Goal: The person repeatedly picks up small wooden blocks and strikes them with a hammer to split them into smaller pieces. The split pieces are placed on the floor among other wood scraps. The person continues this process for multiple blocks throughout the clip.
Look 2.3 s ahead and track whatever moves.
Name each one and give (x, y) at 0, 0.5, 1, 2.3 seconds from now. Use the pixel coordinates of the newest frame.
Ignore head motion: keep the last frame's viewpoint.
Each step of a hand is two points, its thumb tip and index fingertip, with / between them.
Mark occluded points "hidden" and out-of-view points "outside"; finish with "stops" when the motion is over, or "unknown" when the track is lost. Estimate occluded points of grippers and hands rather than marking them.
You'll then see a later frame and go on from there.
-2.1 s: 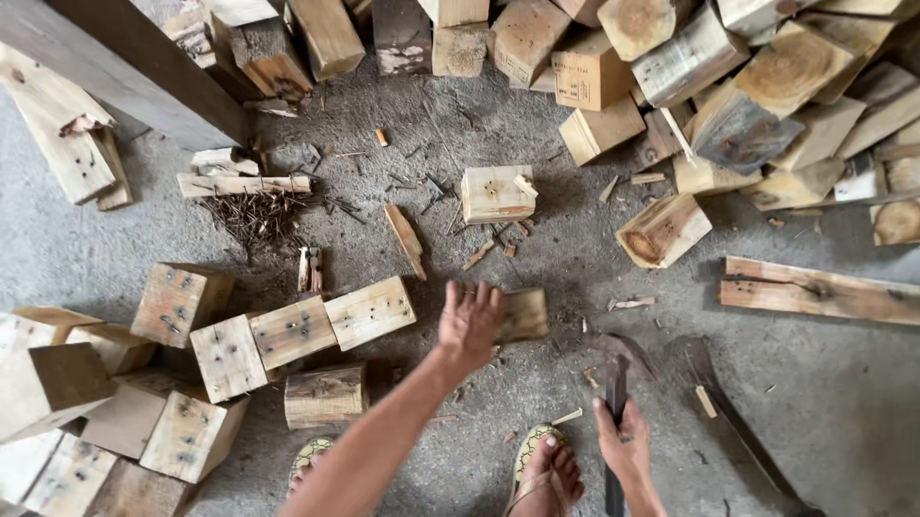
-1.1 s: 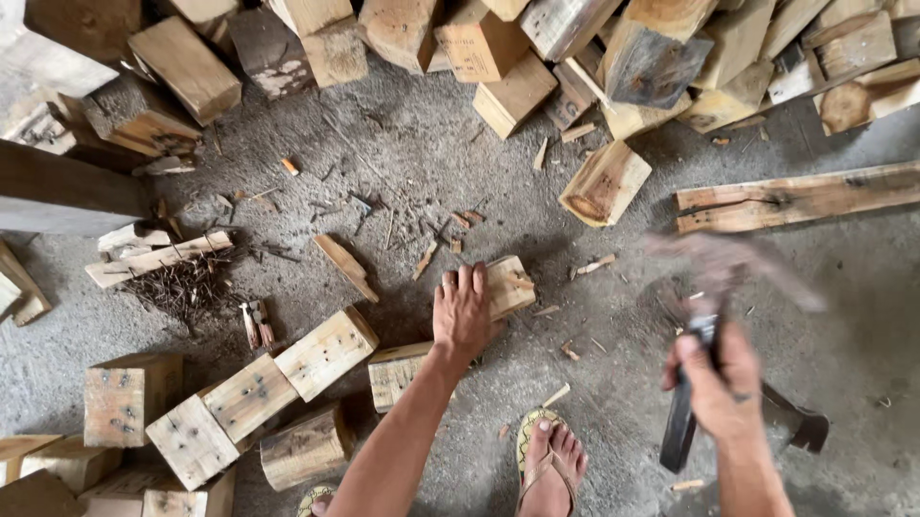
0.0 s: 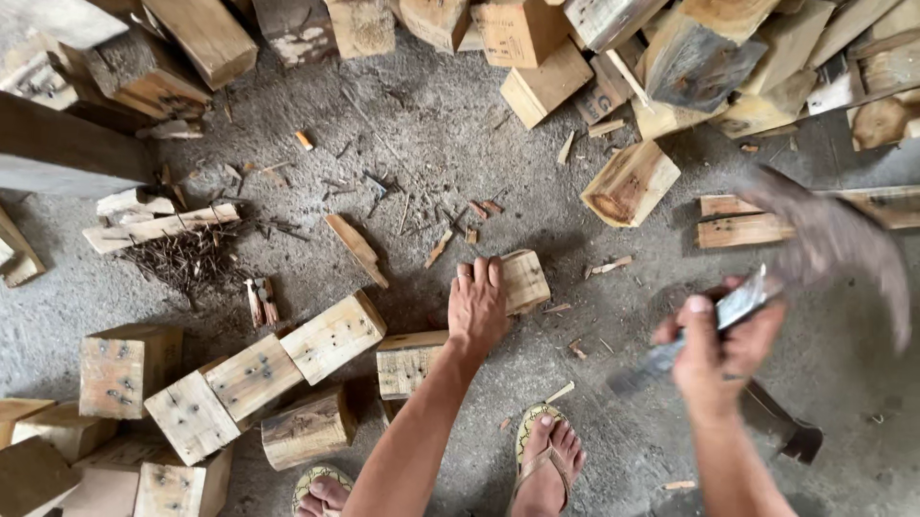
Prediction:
claw hammer: (776, 276) (682, 332) (634, 295) (581, 299)
whitish wooden block: (515, 283) (513, 269) (513, 262) (524, 269)
left hand: (492, 303)/(490, 262) (501, 312)/(490, 245) (505, 310)/(488, 241) (509, 296)/(501, 252)
right hand: (690, 311)/(728, 297) (610, 339)/(637, 333) (583, 303)/(607, 293) (575, 320)/(592, 324)

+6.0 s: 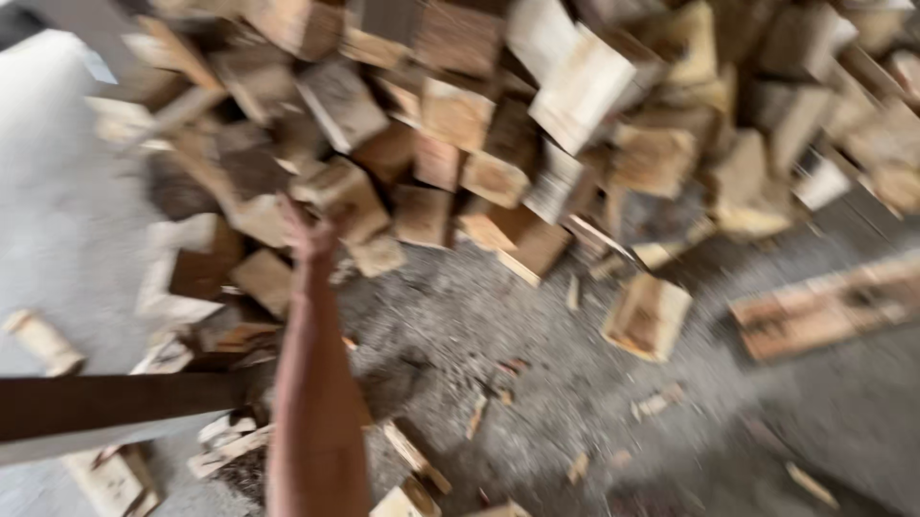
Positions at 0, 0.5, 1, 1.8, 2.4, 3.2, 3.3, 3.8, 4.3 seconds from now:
yellowish wooden block with nails: (342, 198) (357, 197) (368, 268) (581, 424) (522, 398) (514, 410) (513, 412) (546, 390) (608, 312)
left hand: (362, 203)/(284, 177) (377, 212)/(289, 167) (345, 256)/(303, 252) (545, 469)/(522, 378) (486, 406)/(525, 394) (476, 420)/(510, 413) (484, 422)/(509, 411) (565, 427)/(502, 380) (609, 358)/(566, 296)

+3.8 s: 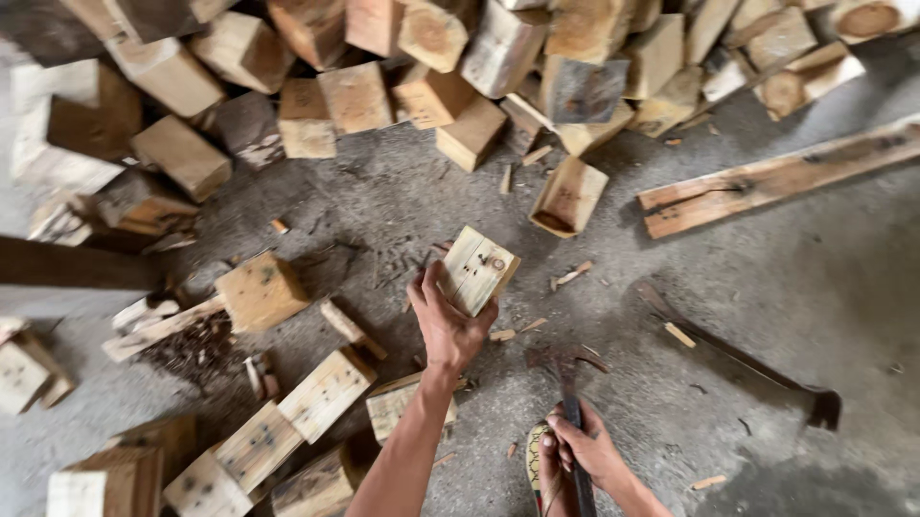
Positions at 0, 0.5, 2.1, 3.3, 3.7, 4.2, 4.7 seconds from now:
claw hammer: (568, 388) (607, 352) (595, 298) hidden (568, 369) (570, 366) (571, 358)
yellowish wooden block with nails: (474, 270) (534, 201) (441, 298) (441, 260) (449, 256) (455, 264) (500, 251)
left hand: (490, 302)/(434, 261) (533, 244)/(497, 184) (523, 330)/(516, 314) (448, 307)/(416, 275) (429, 253)/(402, 251) (468, 295)/(421, 255) (504, 282)/(450, 236)
right hand: (555, 416)/(557, 416) (592, 392)/(589, 386) (599, 335)/(598, 321) unknown

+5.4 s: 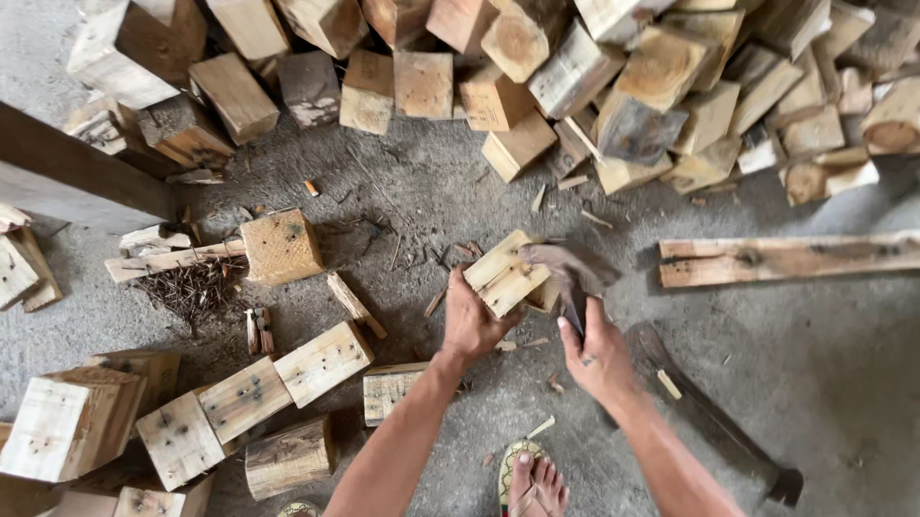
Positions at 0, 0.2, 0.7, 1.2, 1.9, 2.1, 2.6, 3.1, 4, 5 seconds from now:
claw hammer: (572, 292) (612, 282) (749, 371) (786, 334) (725, 415) (613, 316) (621, 373) (582, 364) (681, 344) (617, 313)
yellowish wooden block with nails: (507, 273) (524, 275) (516, 270) (518, 269) (531, 274) (517, 270) (476, 281) (434, 277) (474, 303) (474, 312)
left hand: (521, 315)/(481, 261) (524, 312)/(489, 255) (486, 301)/(493, 238) (491, 301)/(490, 243) (504, 312)/(501, 249) (499, 308)/(491, 243) (446, 260)/(453, 273) (432, 324)/(400, 250) (446, 340)/(443, 287) (436, 347)/(447, 291)
right hand: (568, 321)/(581, 310) (594, 330)/(609, 315) (652, 373)/(684, 353) (681, 365)/(712, 342) (760, 414)/(739, 400) (596, 357)/(617, 353) (598, 408)/(604, 408) (566, 406)/(570, 406) (607, 372)/(623, 360) (577, 357)/(579, 349)

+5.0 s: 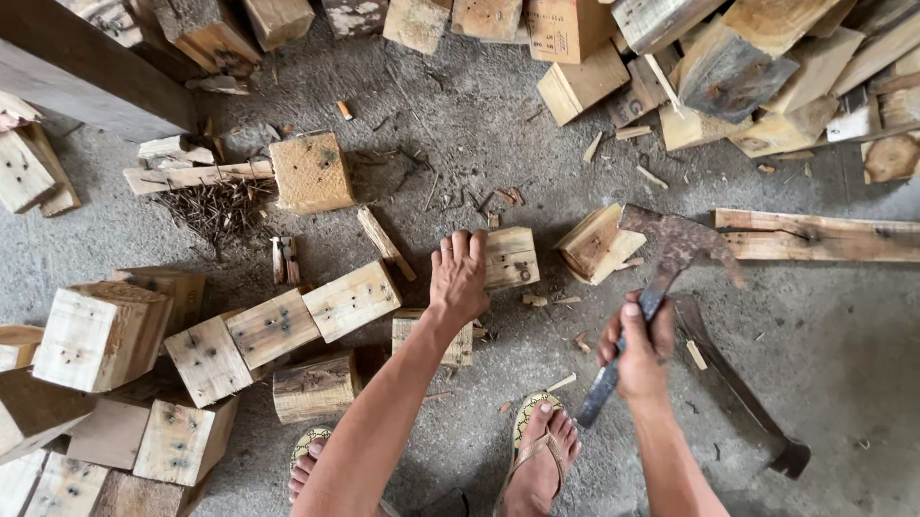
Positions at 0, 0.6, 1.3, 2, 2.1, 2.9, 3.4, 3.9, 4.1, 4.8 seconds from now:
claw hammer: (663, 276) (573, 298) (590, 285) (802, 410) (681, 348) (661, 319) (593, 309) (597, 342) (618, 331) (640, 300)
yellowish wooden block with nails: (505, 258) (497, 259) (500, 253) (502, 255) (501, 254) (504, 251) (511, 251) (522, 279) (523, 276) (509, 260)
left hand: (462, 290)/(479, 234) (463, 293)/(470, 233) (468, 288)/(469, 232) (467, 288)/(471, 235) (466, 289)/(472, 234) (477, 282)/(476, 231) (483, 277)/(485, 223) (502, 306)/(488, 232) (490, 311)/(482, 238) (485, 298)/(472, 228)
right hand: (612, 316)/(614, 308) (585, 319)/(588, 323) (572, 329)/(587, 315) (689, 371)/(712, 359) (625, 361)/(640, 349) (597, 338)/(617, 333) (569, 341)/(581, 339) (568, 374)/(574, 370) (585, 360)/(591, 360) (591, 333)/(606, 331)

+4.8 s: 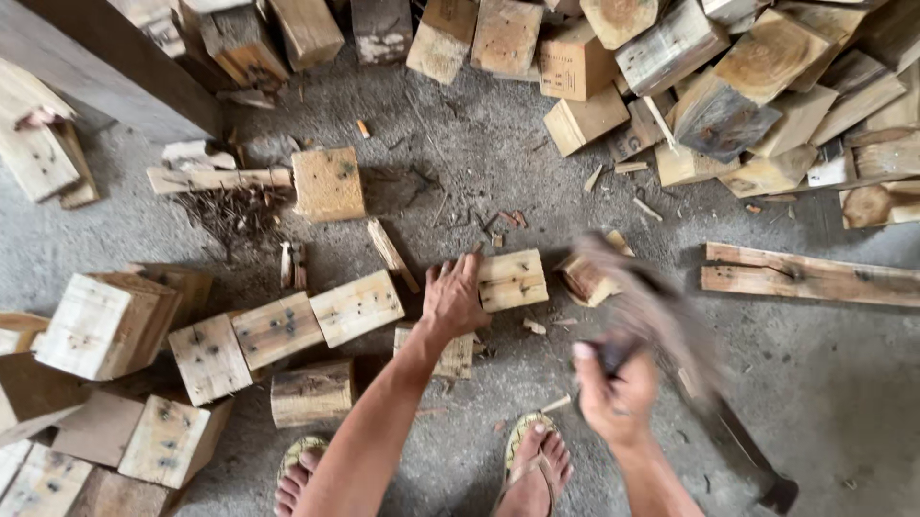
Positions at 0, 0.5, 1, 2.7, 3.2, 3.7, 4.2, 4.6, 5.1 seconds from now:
claw hammer: (635, 323) (611, 346) (531, 385) (531, 385) (531, 385) (531, 385) (531, 385) (538, 400) (543, 401)
yellowish wooden block with nails: (510, 280) (520, 289) (378, 226) outside outside outside outside hidden hidden
tan wooden block with white face: (506, 37) (506, 37) (506, 37) (469, 165) (387, 271) (265, 256) stops
stamped wooden block: (440, 42) (440, 42) (440, 42) (440, 42) (440, 42) (438, 49) (500, 139) (563, 240) (572, 247)
left hand: (484, 319)/(475, 250) (495, 315)/(491, 254) (371, 252)/(335, 212) (424, 143)/(468, 158) (407, 284)/(427, 215) (441, 109)/(388, 24) (457, 191)/(465, 160) (531, 290)/(548, 258) (545, 281)/(522, 232)
right hand: (588, 354)/(602, 353) (575, 377)/(591, 361) (481, 362)/(488, 343) (502, 389)/(509, 381) (510, 391)/(516, 383) unknown

